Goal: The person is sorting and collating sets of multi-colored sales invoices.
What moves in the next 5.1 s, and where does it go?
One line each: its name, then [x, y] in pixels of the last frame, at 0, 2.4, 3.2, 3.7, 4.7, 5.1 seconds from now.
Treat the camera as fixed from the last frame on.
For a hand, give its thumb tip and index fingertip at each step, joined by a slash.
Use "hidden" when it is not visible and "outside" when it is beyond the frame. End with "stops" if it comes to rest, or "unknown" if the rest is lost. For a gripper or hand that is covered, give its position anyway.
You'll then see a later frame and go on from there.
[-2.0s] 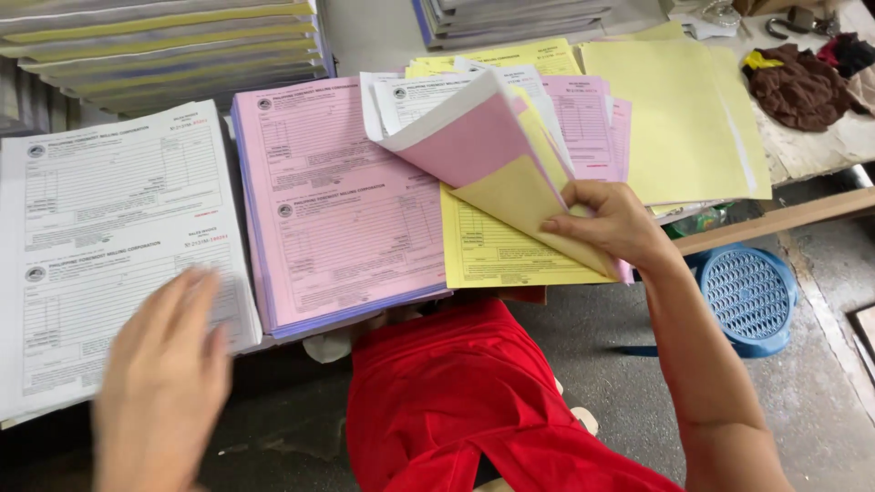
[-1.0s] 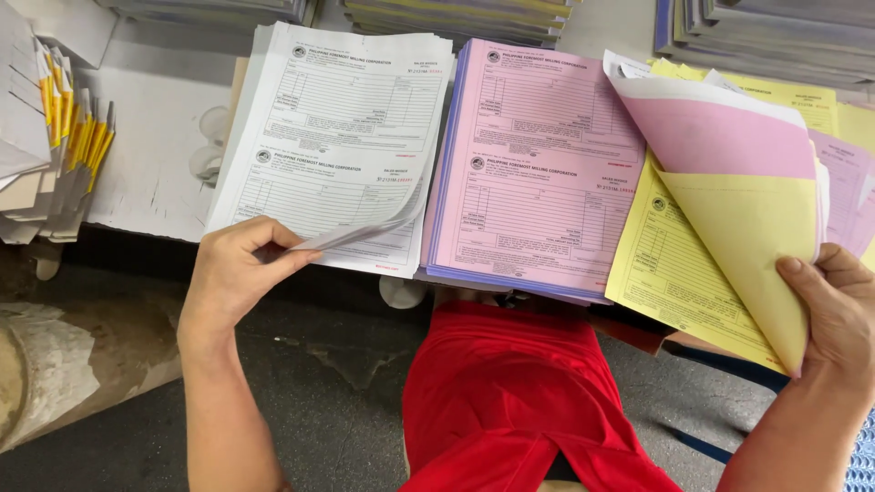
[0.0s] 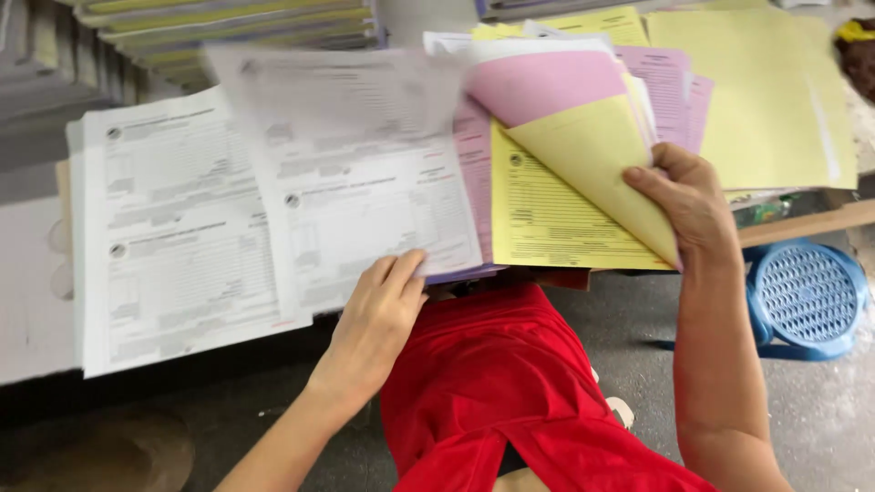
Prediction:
bundle of collated multi-colored invoices: [581, 157] [550, 1] [490, 82] [439, 96] [442, 149] [393, 178]
left hand: [414, 298]/[423, 268] [464, 82]/outside [349, 126]/[252, 33] [316, 66]/[321, 46] [332, 214]/[288, 159] [294, 184]/[204, 114]
right hand: [632, 171]/[635, 166] [807, 19]/outside [640, 54]/outside [587, 7]/outside [600, 126]/[646, 77] [601, 67]/[617, 17]

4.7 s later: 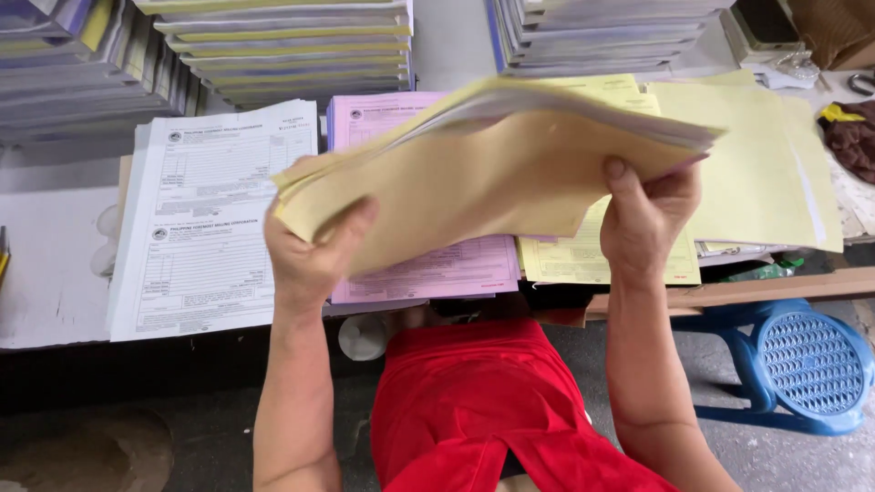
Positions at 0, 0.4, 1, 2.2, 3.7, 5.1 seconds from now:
bundle of collated multi-colored invoices: [485, 164] [462, 170] [475, 169] [556, 121] [682, 164] [682, 164]
white invoice sheet: [219, 219] [219, 219] [219, 219] [219, 219] [223, 215] [445, 191]
pink invoice sheet: [431, 267] [431, 267] [431, 267] [431, 267] [431, 267] [397, 245]
left hand: [372, 219]/[341, 167] [352, 184]/[303, 115] [364, 212]/[334, 184] [397, 204]/[339, 167] [127, 366]/[159, 380] [192, 326]/[183, 317]
right hand: [615, 164]/[657, 127] [619, 114]/[637, 72] [586, 178]/[610, 145] [653, 147]/[670, 114] [235, 331]/[242, 323] [464, 288]/[482, 282]

